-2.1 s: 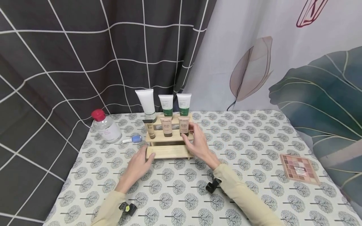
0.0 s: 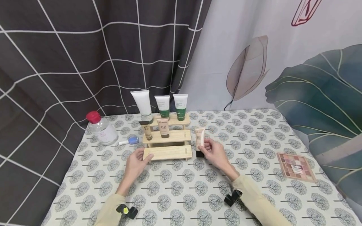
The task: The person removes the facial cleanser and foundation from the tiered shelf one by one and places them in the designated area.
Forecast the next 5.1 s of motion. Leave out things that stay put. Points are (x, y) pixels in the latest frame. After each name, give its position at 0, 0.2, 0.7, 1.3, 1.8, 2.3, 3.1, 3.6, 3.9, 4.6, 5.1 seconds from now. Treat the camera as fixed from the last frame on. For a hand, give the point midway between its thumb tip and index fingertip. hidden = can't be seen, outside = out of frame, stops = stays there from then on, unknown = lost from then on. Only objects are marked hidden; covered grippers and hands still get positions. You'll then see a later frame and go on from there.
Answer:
beige BB cream tube: (200, 142) (199, 144) (200, 148) (202, 151) (198, 150) stops
beige BB cream tube: (163, 127) (163, 127) (163, 127) (163, 127) (163, 127) (163, 127) (163, 127) (164, 127) (166, 127) (183, 127) (192, 131)
right hand: (203, 146) (202, 148) (203, 150) (208, 151) (200, 136) (180, 126) (167, 127) (167, 129) (170, 128) (186, 129) (196, 132)

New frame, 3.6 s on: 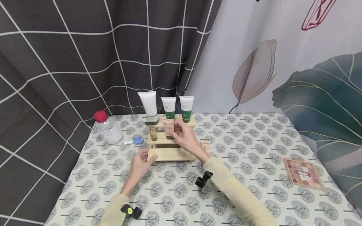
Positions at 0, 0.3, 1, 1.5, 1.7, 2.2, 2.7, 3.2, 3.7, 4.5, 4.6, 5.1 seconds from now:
beige BB cream tube: (169, 129) (171, 128) (188, 129) (197, 133) (201, 134) (209, 139) (215, 144) (219, 149) (221, 152) stops
right hand: (172, 130) (175, 129) (191, 131) (201, 134) (205, 136) (215, 141) (220, 146) (225, 150) (227, 153) (228, 150) (226, 149) (212, 140)

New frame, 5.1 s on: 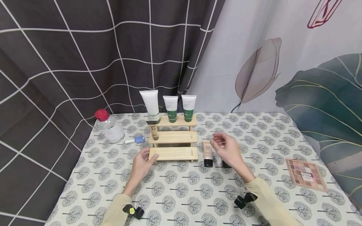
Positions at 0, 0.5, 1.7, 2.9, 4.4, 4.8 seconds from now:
gold and black foundation tube: (153, 131) (153, 131) (153, 130) (169, 128) (209, 136) (219, 140)
right hand: (214, 140) (196, 136) (157, 133) (170, 132) (210, 141) (220, 145)

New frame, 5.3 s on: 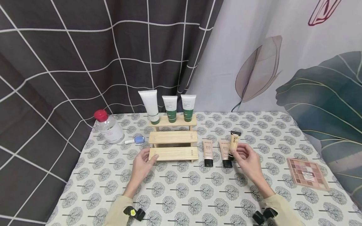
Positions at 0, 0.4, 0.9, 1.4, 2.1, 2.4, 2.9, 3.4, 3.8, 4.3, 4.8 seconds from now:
gold and black foundation tube: (234, 144) (243, 147) (243, 152) (242, 153) (248, 156) stops
white and green cleanser tube: (188, 107) (188, 107) (188, 107) (188, 107) (188, 107) (188, 107) (188, 107) (188, 107) (188, 108) (194, 106) (206, 104)
right hand: (236, 149) (245, 151) (247, 156) (246, 156) (242, 143) (229, 134) (209, 120) (195, 114) (191, 113) (195, 113) (206, 111)

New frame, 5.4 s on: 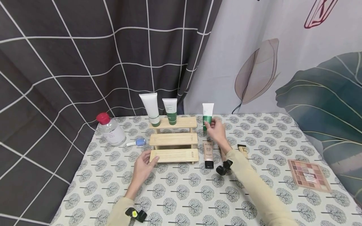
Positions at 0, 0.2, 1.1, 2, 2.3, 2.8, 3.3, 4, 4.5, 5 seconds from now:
white and green cleanser tube: (208, 116) (206, 122) (203, 127) stops
white and green cleanser tube: (171, 111) (171, 111) (171, 111) (171, 111) (171, 111) (171, 110) (173, 111) (196, 106) (211, 108) (220, 113)
right hand: (210, 122) (209, 125) (209, 129) (200, 114) (187, 114) (174, 117) (177, 117) (197, 113) (212, 115) (222, 122)

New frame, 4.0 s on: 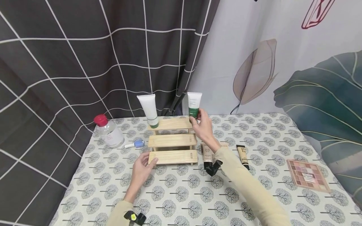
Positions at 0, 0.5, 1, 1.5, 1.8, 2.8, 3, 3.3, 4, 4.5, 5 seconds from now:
white and green cleanser tube: (194, 107) (209, 109) (219, 114) (220, 121) (219, 124) (219, 128) stops
right hand: (195, 114) (211, 116) (221, 123) (223, 129) (222, 131) (224, 131) (223, 128) (217, 120) (191, 113) (173, 117) (158, 118)

